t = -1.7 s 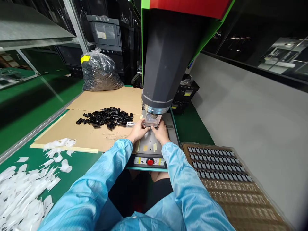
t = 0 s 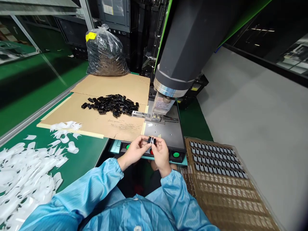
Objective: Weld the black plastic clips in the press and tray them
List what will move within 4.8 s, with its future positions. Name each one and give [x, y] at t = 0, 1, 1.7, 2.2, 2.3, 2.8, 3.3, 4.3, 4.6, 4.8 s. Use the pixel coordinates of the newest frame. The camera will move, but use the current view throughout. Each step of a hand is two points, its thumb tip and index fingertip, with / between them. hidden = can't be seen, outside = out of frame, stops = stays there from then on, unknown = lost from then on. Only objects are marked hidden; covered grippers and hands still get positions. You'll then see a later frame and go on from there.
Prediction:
black clip with white film: [150, 140] [148, 144] [150, 143] [150, 143] [150, 143] [150, 144] [149, 144] [146, 142] [147, 145] [147, 147]
black clip with white film: [154, 141] [154, 143] [154, 143] [154, 143] [153, 143] [154, 144] [153, 146] stops
left hand: [152, 144]/[149, 140] [148, 141]/[149, 141] [152, 145]/[150, 144] [152, 146]/[150, 144] [152, 146]/[150, 144] [152, 147]/[151, 145] [151, 145]/[151, 145] [150, 144]/[150, 144] [152, 148]/[151, 144] [152, 151]/[152, 146]
right hand: [152, 143]/[154, 139] [157, 142]/[155, 137] [153, 144]/[156, 142] [153, 146]/[155, 145] [153, 148]/[155, 146] [154, 149]/[154, 148] [153, 149]/[156, 143] [153, 149]/[151, 148] [155, 149]/[154, 147] [156, 148]/[155, 147]

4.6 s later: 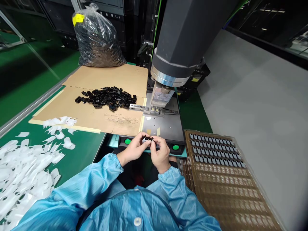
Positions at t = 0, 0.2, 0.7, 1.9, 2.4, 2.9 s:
black clip with white film: [151, 139] [151, 140] [151, 142] [157, 143] [152, 146] [155, 144]
right hand: [154, 142]/[153, 140] [155, 142]/[154, 140] [155, 143]/[154, 142] [156, 146]/[156, 139] [148, 146]/[149, 142] [150, 142]/[152, 139]

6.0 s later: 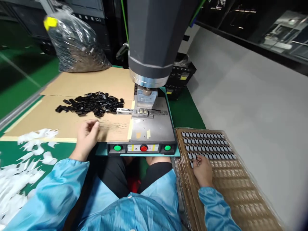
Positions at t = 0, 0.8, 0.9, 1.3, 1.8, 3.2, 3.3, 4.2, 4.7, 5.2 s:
handful of white film pieces: [17, 183] [17, 183] [17, 183] [17, 183] outside [8, 165] [19, 159] [146, 121] [144, 124] [140, 125]
left hand: [102, 123]/[100, 120] [45, 136]/[39, 126] [6, 153]/outside outside outside outside outside/[9, 151] unknown
right hand: [195, 159]/[197, 157] [134, 124]/[133, 117] [126, 129]/[126, 121] [56, 193]/[40, 162] [30, 199]/[15, 164] outside outside/[4, 151] [148, 120]/[146, 116] [150, 117]/[151, 115] [149, 119]/[149, 118]

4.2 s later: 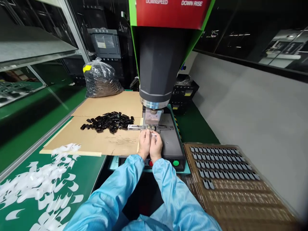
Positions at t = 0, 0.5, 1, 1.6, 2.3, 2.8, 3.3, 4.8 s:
handful of white film pieces: [152, 136] [151, 139] [147, 140] [149, 138] [149, 138] [149, 138] [151, 139] [146, 139]
right hand: [154, 135]/[152, 131] [155, 133]/[157, 130] [155, 135]/[155, 133] [152, 134]/[153, 133] [154, 138]/[157, 133] [170, 140]/[167, 136] [159, 144]/[155, 139] [157, 129]/[155, 127]

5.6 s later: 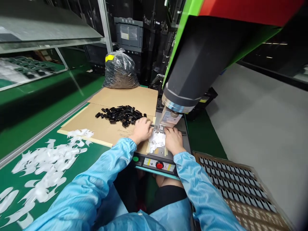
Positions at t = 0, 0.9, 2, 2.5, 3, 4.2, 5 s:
small bunch of black clips: [140, 120] [125, 133] [131, 133] stops
left hand: [152, 127]/[151, 123] [127, 137]/[128, 130] [131, 133]/[131, 129] [163, 131]/[161, 128] [151, 146]/[151, 135] [141, 146]/[139, 134] [160, 144]/[156, 130]
right hand: [167, 135]/[163, 128] [140, 135]/[136, 129] [167, 131]/[165, 128] [168, 136]/[165, 128] [177, 147]/[176, 138] [170, 149]/[177, 138] [169, 139]/[174, 129]

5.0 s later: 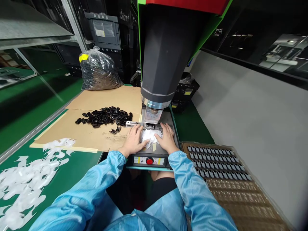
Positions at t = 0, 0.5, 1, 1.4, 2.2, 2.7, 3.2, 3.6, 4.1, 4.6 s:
black clip with white film: [148, 126] [147, 124] [145, 146] [144, 157] [142, 161] [144, 162] [145, 166] [144, 167] [146, 170] [147, 175]
black clip with white film: [153, 126] [156, 125] [153, 146] [150, 159] [153, 162] [152, 163] [154, 166] [151, 167] [153, 169] [152, 172]
left hand: [148, 140]/[143, 126] [150, 124]/[151, 122] [146, 151]/[145, 145] [145, 163]/[144, 156] [142, 160]/[145, 156] [142, 161]/[146, 156] [144, 165]/[146, 160] [147, 170]/[146, 166] [149, 177]/[145, 171] [149, 181]/[146, 175]
right hand: [157, 134]/[161, 123] [152, 125]/[154, 121] [152, 150]/[153, 143] [148, 163]/[149, 154] [154, 162]/[153, 154] [152, 164]/[152, 156] [151, 169]/[153, 159] [150, 166]/[150, 164] [151, 167]/[150, 169] [152, 171]/[151, 173]

